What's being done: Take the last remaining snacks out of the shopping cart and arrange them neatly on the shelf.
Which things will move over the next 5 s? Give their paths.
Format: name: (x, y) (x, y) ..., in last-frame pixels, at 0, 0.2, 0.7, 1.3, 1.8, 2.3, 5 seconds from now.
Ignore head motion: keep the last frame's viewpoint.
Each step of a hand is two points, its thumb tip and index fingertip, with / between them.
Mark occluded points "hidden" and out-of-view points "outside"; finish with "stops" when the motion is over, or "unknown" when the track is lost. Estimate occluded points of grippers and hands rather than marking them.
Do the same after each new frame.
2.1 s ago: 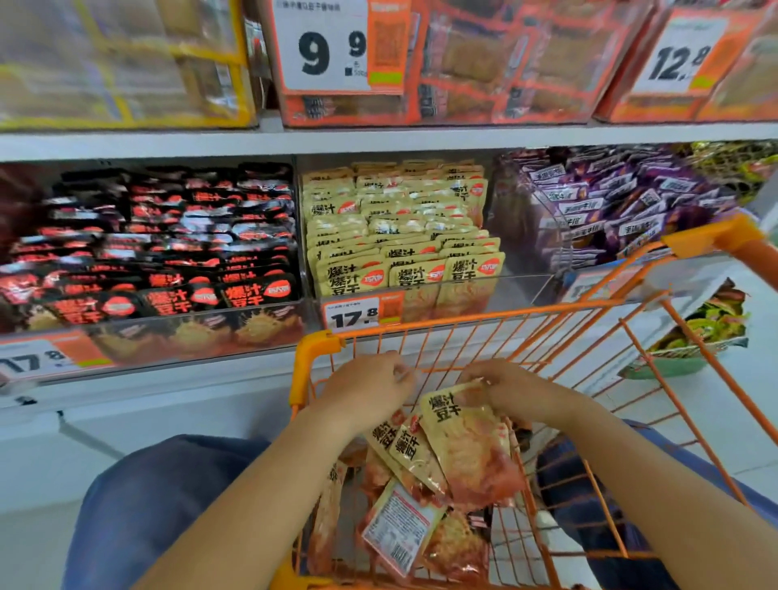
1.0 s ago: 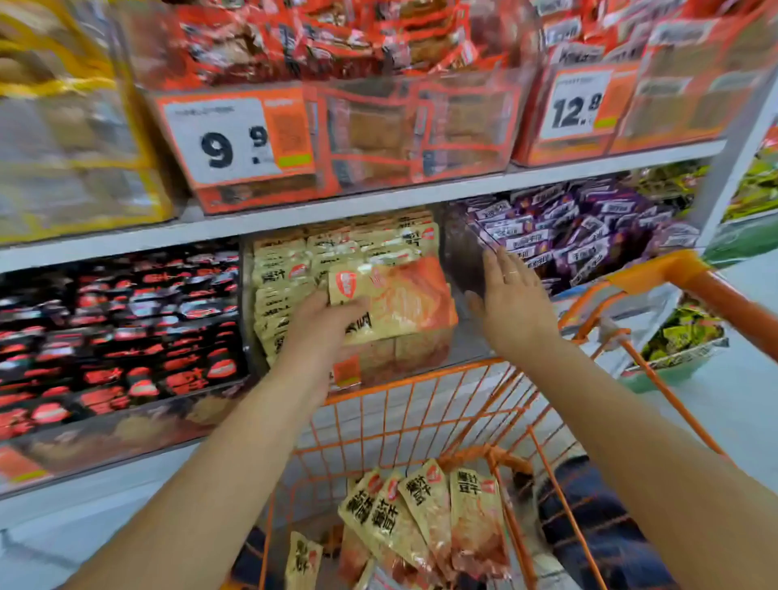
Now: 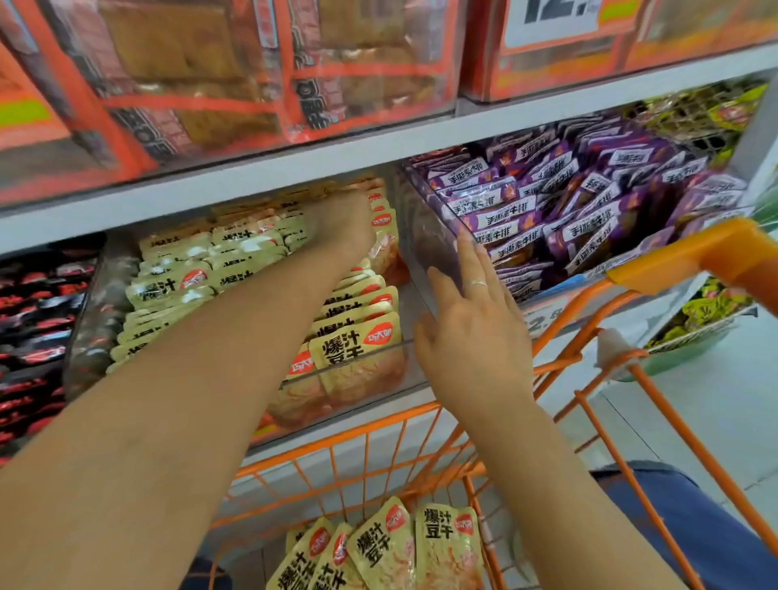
yellow dried tofu snack packet: (382, 237) (387, 241) (379, 222) (379, 222) (379, 222) (379, 222) hidden
yellow dried tofu snack packet: (339, 568) (339, 568) (339, 568) (339, 568) (339, 568) (339, 568) (391, 245)
left hand: (359, 226)/(357, 221) (380, 243)/(374, 174) (366, 240)/(369, 165) (328, 567)/(314, 563) (295, 576)/(282, 564) (296, 573)/(286, 556) (389, 249)/(349, 199)
right hand: (421, 307)/(430, 257) (422, 306)/(431, 256) (423, 304)/(428, 259) (323, 490)/(349, 483) (415, 584)/(349, 508) (417, 575)/(346, 514) (423, 300)/(431, 276)

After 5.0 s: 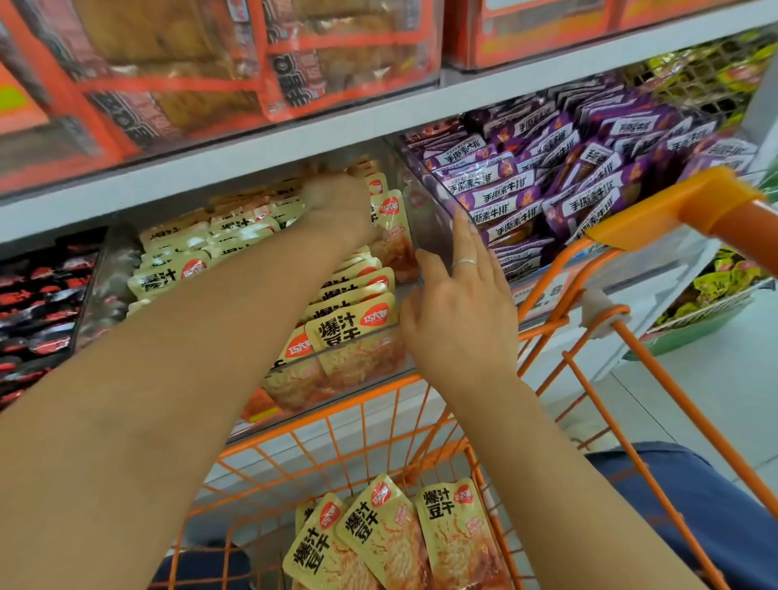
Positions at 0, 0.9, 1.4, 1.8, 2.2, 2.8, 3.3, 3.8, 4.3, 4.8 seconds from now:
yellow dried tofu snack packet: (387, 535) (387, 535) (387, 535) (391, 553) (355, 581) (333, 589) (316, 282) (364, 191) (389, 228) (372, 225)
left hand: (387, 233)/(345, 184) (387, 221)/(368, 172) outside/(321, 549) (297, 570)/(290, 543) (303, 524)/(281, 485) (244, 515)/(300, 475) (276, 271)/(260, 261) (333, 172)/(321, 177) (380, 222)/(362, 194) (327, 573)/(320, 560)
right hand: (416, 278)/(427, 256) (419, 284)/(426, 262) (344, 501)/(362, 487) (387, 509)/(337, 477) (345, 516)/(337, 524) (314, 474)/(325, 506) (413, 269)/(449, 207) (417, 282)/(436, 220) (422, 284)/(433, 235) (321, 487)/(319, 469)

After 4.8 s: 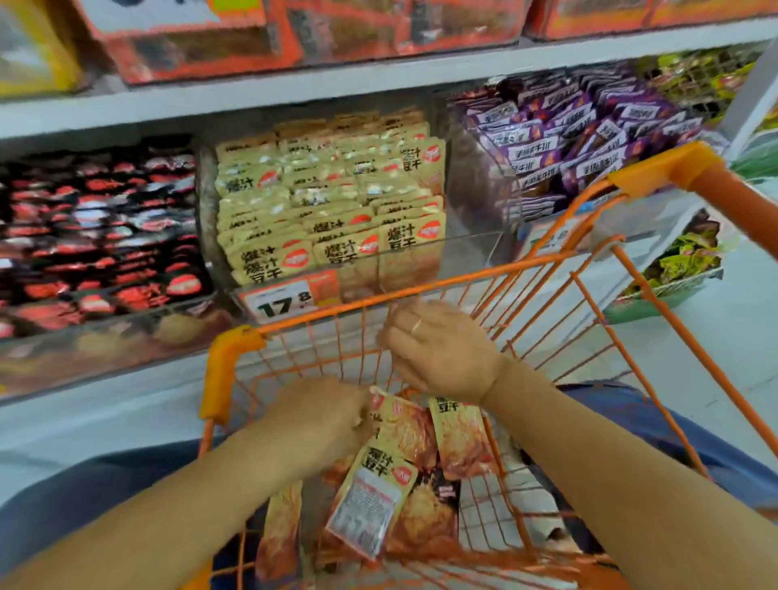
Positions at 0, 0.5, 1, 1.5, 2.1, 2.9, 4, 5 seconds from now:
yellow dried tofu snack packet: (402, 428) (379, 423) (399, 391) (416, 302) (430, 121) (433, 171) (423, 166) (423, 166)
yellow dried tofu snack packet: (462, 438) (462, 438) (462, 438) (462, 438) (462, 438) (462, 438) (473, 458) (433, 397)
left hand: (382, 408)/(371, 406) (349, 398)/(328, 402) (363, 302)/(350, 352) (391, 272)/(391, 272) (407, 100)/(388, 102) (439, 156)/(418, 143) (385, 415)/(376, 383) (384, 324)/(400, 347)
right hand: (388, 342)/(384, 334) (390, 434)/(393, 392) (396, 387)/(392, 376) (426, 217)/(428, 235) (469, 222)/(467, 216) (462, 228)/(459, 233) (463, 434)/(451, 391) (432, 347)/(428, 354)

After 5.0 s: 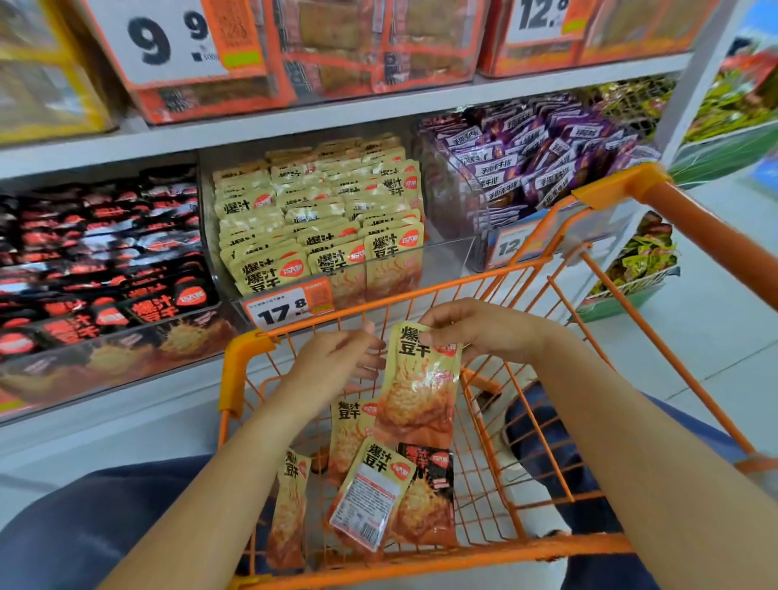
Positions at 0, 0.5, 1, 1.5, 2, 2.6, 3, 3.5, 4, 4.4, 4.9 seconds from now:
yellow dried tofu snack packet: (421, 383) (406, 344) (400, 173) (400, 163) (417, 199) (403, 196) (403, 196) (403, 196) (403, 196) hidden hidden
yellow dried tofu snack packet with white back label: (371, 494) (371, 494) (371, 494) (371, 494) (371, 494) (371, 494) (366, 483) (353, 364) (344, 337) (401, 280) (395, 160)
left hand: (374, 321)/(389, 341) (405, 337)/(400, 318) (389, 181)/(379, 174) (392, 152)/(370, 146) (406, 169)/(391, 163) (333, 401)/(320, 406) (330, 391)/(318, 392) (354, 370)/(358, 341) (337, 341)/(337, 317) (402, 259)/(393, 242) (387, 150)/(353, 152)
right hand: (418, 338)/(414, 345) (433, 224)/(431, 236) (437, 226)/(445, 204) (444, 224)/(443, 219) (444, 231)/(445, 224) (373, 441)/(381, 415) (358, 454)/(366, 439) (358, 318)/(361, 340) (354, 337)/(349, 335) (412, 229)/(416, 250) (448, 222)/(455, 203)

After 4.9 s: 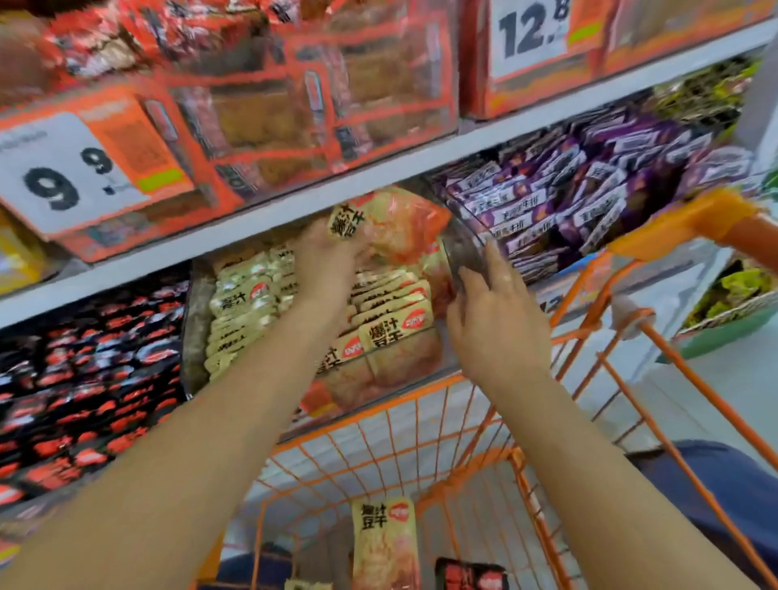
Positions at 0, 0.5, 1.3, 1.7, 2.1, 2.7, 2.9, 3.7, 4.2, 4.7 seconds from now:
yellow dried tofu snack packet with white back label: (389, 226) (404, 232) (421, 262) (421, 262) (421, 262) (421, 262) (421, 262) hidden hidden hidden
yellow dried tofu snack packet: (384, 544) (384, 544) (384, 544) (384, 544) (395, 571) (371, 501) (357, 494) (389, 253) (396, 227) (436, 271)
left hand: (374, 221)/(342, 225) (395, 231)/(367, 219) (389, 270)/(381, 278) (318, 506)/(322, 504) (313, 494)/(321, 476) (281, 458)/(302, 457) (307, 439)/(332, 459) (362, 246)/(356, 253) (385, 227)/(363, 216) (434, 272)/(412, 230)
right hand: (459, 294)/(468, 265) (450, 295)/(456, 267) (450, 288)/(444, 279) (350, 529)/(369, 515) (366, 568)/(382, 480) (350, 457)/(350, 466) (339, 443)/(325, 438) (453, 307)/(460, 272) (464, 308)/(461, 287) (464, 305)/(461, 281)

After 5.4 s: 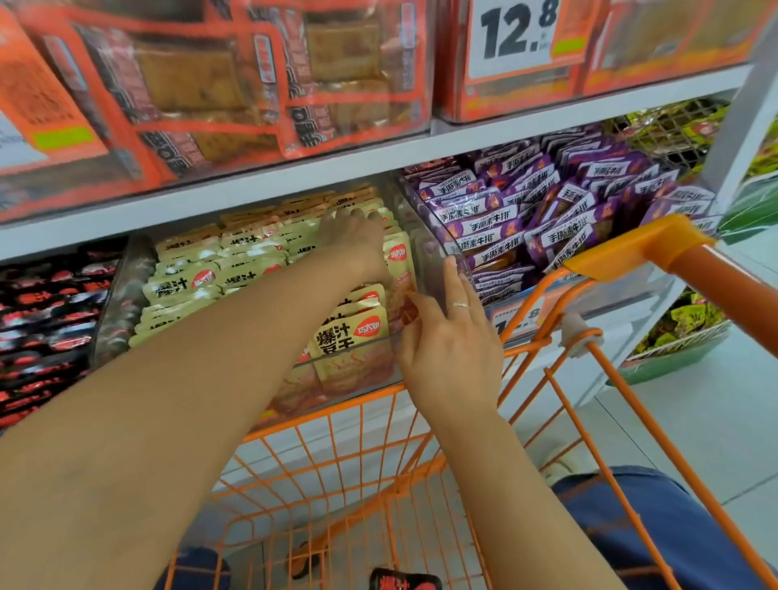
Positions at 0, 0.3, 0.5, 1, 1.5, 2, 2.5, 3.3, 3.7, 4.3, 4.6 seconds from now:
yellow dried tofu snack packet: outside outside outside outside outside (266, 466) (355, 220) (403, 281) (395, 283) stops
black dried tofu snack packet: (405, 580) (405, 580) (405, 580) (405, 580) (405, 580) (405, 580) (405, 580) (405, 580) (405, 580) outside outside
left hand: (395, 278)/(373, 226) (299, 328)/(308, 318) (225, 541)/(242, 539) (172, 517)/(214, 500) (172, 491)/(194, 490) (288, 399)/(293, 374) (339, 239)/(299, 222) (401, 278)/(378, 267) (293, 464)/(317, 469) (267, 580)/(259, 556) (264, 569)/(260, 545)
right hand: (418, 325)/(419, 305) (397, 314)/(401, 298) (267, 463)/(297, 468) outside (262, 513)/(267, 517) (410, 289)/(413, 288) (418, 314)/(420, 286) (413, 320)/(418, 324) (339, 392)/(339, 390) outside/(391, 557) outside/(367, 580)

